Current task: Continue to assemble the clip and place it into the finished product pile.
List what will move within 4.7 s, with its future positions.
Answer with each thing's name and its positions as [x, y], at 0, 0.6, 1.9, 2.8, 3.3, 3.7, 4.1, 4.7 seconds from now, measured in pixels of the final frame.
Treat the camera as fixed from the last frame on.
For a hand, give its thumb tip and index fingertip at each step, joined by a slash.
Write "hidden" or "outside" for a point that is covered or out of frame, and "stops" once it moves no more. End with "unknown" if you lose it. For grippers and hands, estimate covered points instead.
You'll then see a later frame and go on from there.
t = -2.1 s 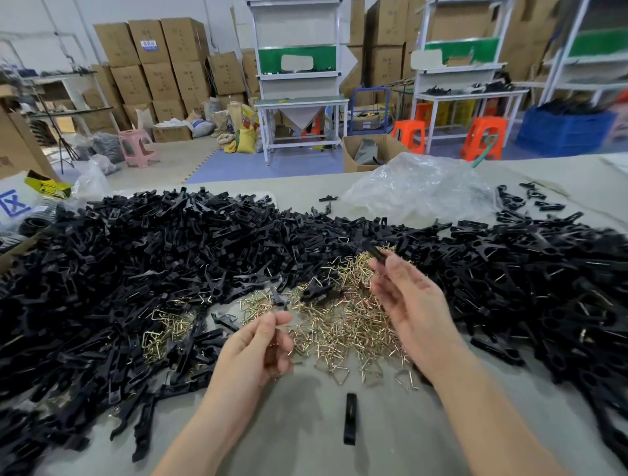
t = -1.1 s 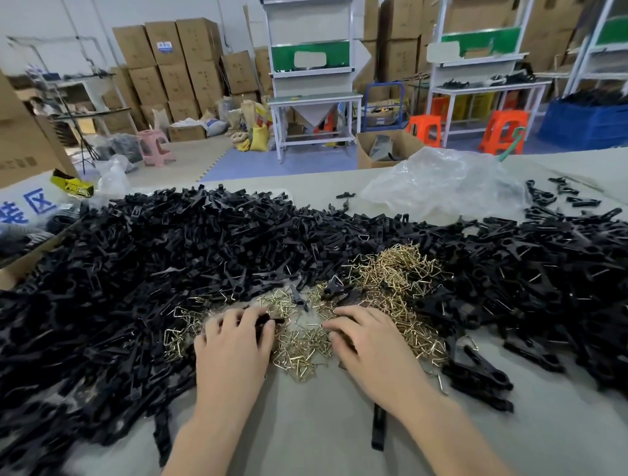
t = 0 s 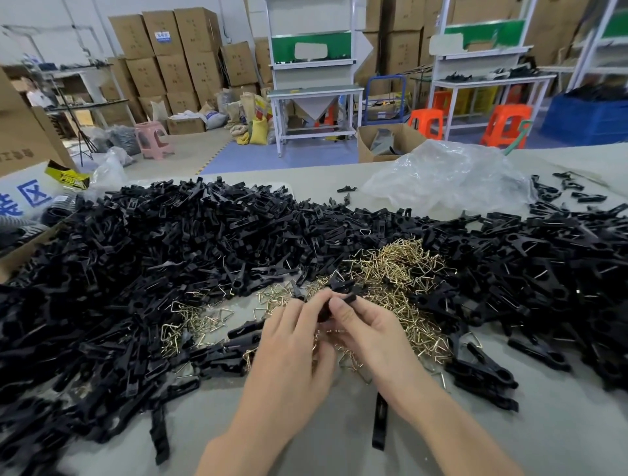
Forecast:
black plastic clip half: [323, 313] [273, 316] [317, 305] [326, 300] [307, 298] [314, 300] [320, 302] [322, 302]
black plastic clip half: [343, 300] [347, 304] [332, 308] [338, 308] [318, 303] [323, 306] [330, 310] [331, 310]
left hand: [328, 336]/[331, 290] [278, 318]/[258, 269] [316, 319]/[314, 307] [323, 323]/[325, 292] [302, 314]/[307, 291] [309, 316]/[314, 293] [314, 319]/[319, 295] [316, 319]/[322, 294]
right hand: [332, 301]/[315, 295] [342, 306]/[335, 283] [324, 319]/[321, 298] [330, 315]/[335, 309] [377, 291]/[386, 263] [395, 297]/[391, 287] [381, 298]/[383, 285] [380, 283]/[375, 283]

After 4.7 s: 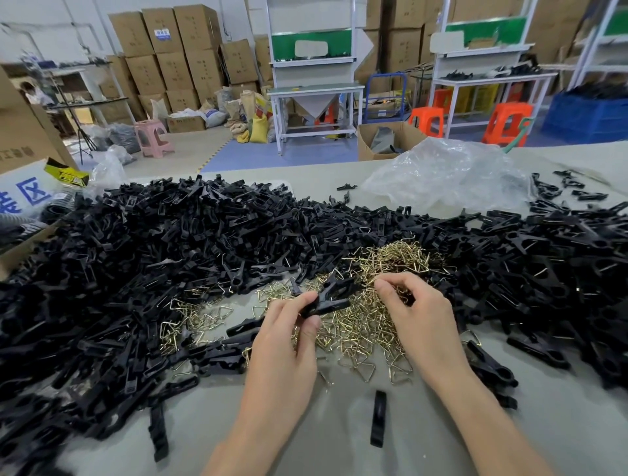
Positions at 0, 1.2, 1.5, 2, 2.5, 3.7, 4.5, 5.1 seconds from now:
black plastic clip half: [320, 299] [330, 302] [332, 302] [334, 304] [337, 307] [359, 324] [361, 316] [382, 276]
black plastic clip half: [330, 308] [336, 314] [337, 313] [340, 317] [341, 320] [357, 328] [359, 320] [379, 281]
brass wire spring: [373, 284] [359, 292] [355, 299] [353, 302] [345, 312] hidden hidden hidden
left hand: [314, 317]/[320, 292] [320, 321]/[331, 297] [320, 322]/[330, 295] [323, 324]/[333, 296] [324, 324]/[335, 299] [351, 334]/[363, 296] [353, 331]/[363, 285] [315, 314]/[317, 295]
right hand: [379, 281]/[374, 281] [361, 294]/[356, 292] [355, 302]/[350, 305] [354, 301]/[350, 302] [349, 315]/[343, 318] [347, 301]/[317, 299] [346, 294]/[312, 294] [368, 273]/[356, 261]

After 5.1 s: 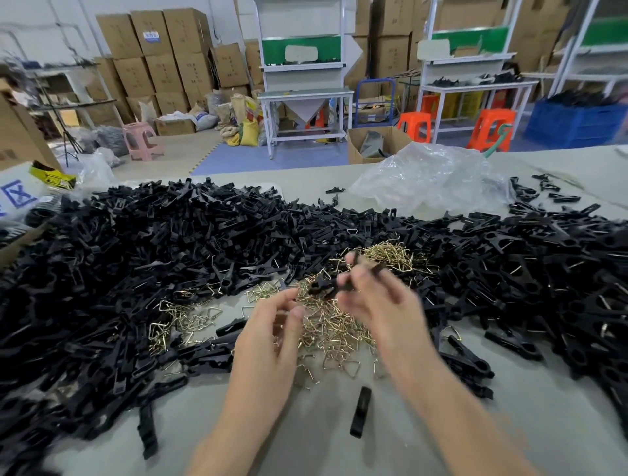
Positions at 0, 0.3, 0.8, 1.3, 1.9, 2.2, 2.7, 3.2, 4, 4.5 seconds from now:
black plastic clip half: hidden [260, 323] [263, 323] [257, 317] [280, 302] [282, 293] [294, 299] [302, 299] [309, 316] [318, 321]
black plastic clip half: hidden hidden hidden hidden [299, 326] [314, 311] [326, 304] [318, 299] [321, 334] [323, 330]
left hand: [301, 311]/[303, 293] [255, 325]/[247, 310] [259, 322]/[256, 317] [274, 311]/[275, 308] [285, 303]/[291, 293] [275, 295]/[294, 317] [289, 306]/[306, 293] [294, 310]/[300, 305] [311, 331]/[319, 296] [314, 337]/[317, 317]
right hand: [351, 271]/[341, 260] [444, 184]/[433, 190] [340, 313]/[321, 294] [315, 314]/[307, 291] [307, 317]/[297, 308] [321, 300]/[310, 304] [317, 308]/[312, 282] [308, 317]/[313, 273] [314, 321]/[305, 295] [337, 302]/[327, 285]

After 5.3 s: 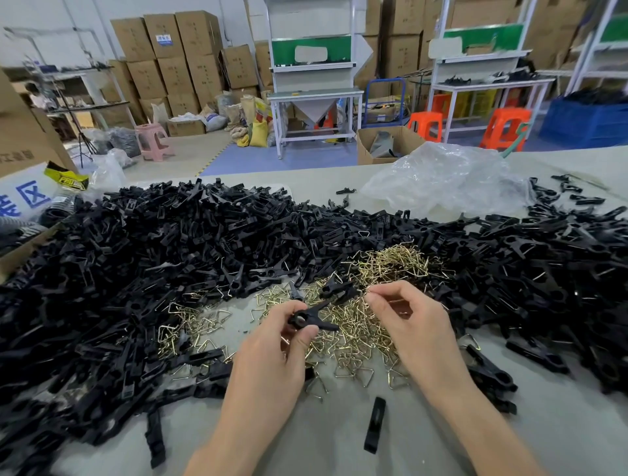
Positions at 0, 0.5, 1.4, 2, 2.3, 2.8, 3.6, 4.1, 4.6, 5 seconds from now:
black plastic clip half: [310, 314] [314, 316] [314, 318] [321, 314] [330, 318] [335, 325] [336, 327] [334, 329] [357, 345] [360, 343]
black plastic clip half: [318, 324] [322, 326] [322, 326] [328, 326] [335, 332] [339, 340] [340, 343] [338, 343] [357, 350] [358, 347]
brass wire spring: hidden [355, 302] [362, 290] [351, 312] [348, 323] [353, 331] [354, 335] [350, 337] hidden hidden
left hand: [315, 330]/[312, 310] [320, 335]/[319, 313] [321, 336]/[316, 310] [318, 332]/[321, 311] [326, 338]/[327, 313] [330, 343]/[332, 320] [335, 343]/[334, 321] [331, 344]/[334, 324] [354, 349]/[366, 337] [351, 348]/[367, 314]
right hand: [367, 297]/[366, 296] [359, 311]/[353, 308] [366, 300]/[359, 278] [357, 320]/[346, 302] [351, 331]/[339, 310] [357, 333]/[344, 310] [358, 334]/[340, 311] [347, 326]/[333, 303] [344, 326]/[310, 306] [347, 322]/[318, 310]

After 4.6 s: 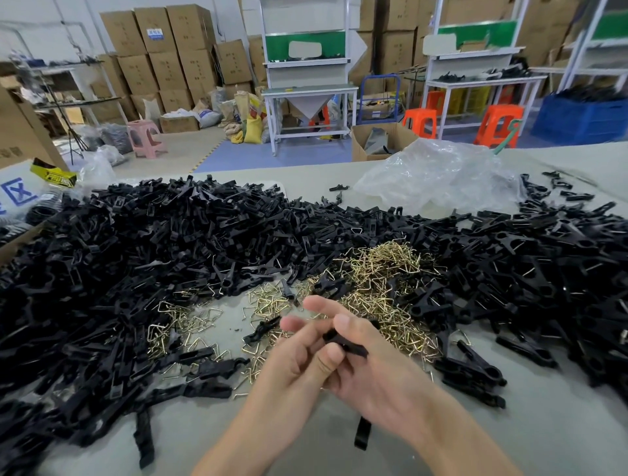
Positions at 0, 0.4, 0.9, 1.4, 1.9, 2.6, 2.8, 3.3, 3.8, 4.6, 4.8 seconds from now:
black plastic clip half: [346, 343] [349, 340] [349, 330] [344, 286] hidden hidden hidden hidden hidden hidden hidden
black plastic clip half: [345, 347] [347, 344] [348, 334] [347, 293] hidden hidden hidden hidden hidden hidden hidden
black plastic clip half: hidden hidden hidden hidden hidden hidden [256, 279] [283, 291] [308, 309] [284, 299] [281, 298]
black plastic clip half: hidden hidden hidden hidden hidden hidden hidden hidden [331, 310] [351, 292] [362, 288]
left hand: [344, 346]/[356, 334] [341, 346]/[357, 311] [339, 337]/[352, 317] [312, 329]/[316, 296] [262, 326]/[259, 309] [262, 278]/[252, 267] [260, 280]/[252, 273] [287, 297]/[293, 279] [311, 312]/[323, 299] [279, 308]/[287, 282] [295, 303]/[286, 268]
right hand: [332, 323]/[298, 303] [335, 319]/[307, 307] [331, 306]/[297, 297] [335, 303]/[334, 282] [378, 279]/[373, 254] [356, 308]/[335, 298] [358, 308]/[336, 298] [350, 307]/[331, 292] [327, 311]/[318, 296] [360, 285]/[360, 290] [375, 277]/[354, 270]

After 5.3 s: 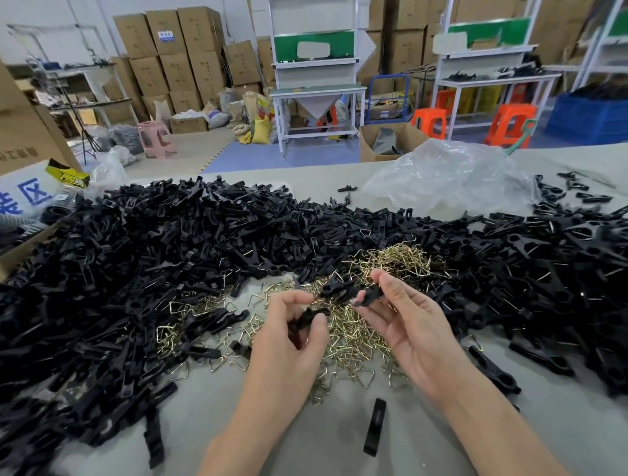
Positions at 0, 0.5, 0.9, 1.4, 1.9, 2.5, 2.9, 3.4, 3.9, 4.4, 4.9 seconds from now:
black plastic clip half: [307, 319] [320, 323] [328, 307] [326, 295] [345, 301] [318, 290] [304, 290] [311, 294] [326, 306] [332, 314] [337, 319]
black plastic clip half: [370, 296] [364, 316] [356, 313] [351, 317] [354, 308] [330, 296] [315, 295] [321, 299] [332, 317] [339, 326] [343, 333]
brass wire spring: hidden hidden hidden hidden hidden hidden hidden [366, 302] [360, 297] [359, 308] [355, 324]
left hand: [323, 318]/[320, 307] [318, 319]/[319, 286] [332, 321]/[334, 293] [324, 310]/[335, 289] [344, 324]/[342, 309] [314, 307]/[315, 297] [301, 305]/[301, 296] [310, 310]/[310, 301] [324, 329]/[324, 308] [327, 334]/[330, 311] [331, 339]/[336, 314]
right hand: [379, 283]/[364, 274] [364, 297]/[347, 283] [358, 304]/[346, 281] [350, 310]/[344, 290] [352, 308]/[354, 293] [344, 306]/[348, 289] [346, 330]/[342, 325] [371, 295]/[369, 296] [370, 299]/[358, 283] [361, 318]/[351, 304] [353, 329]/[353, 309]

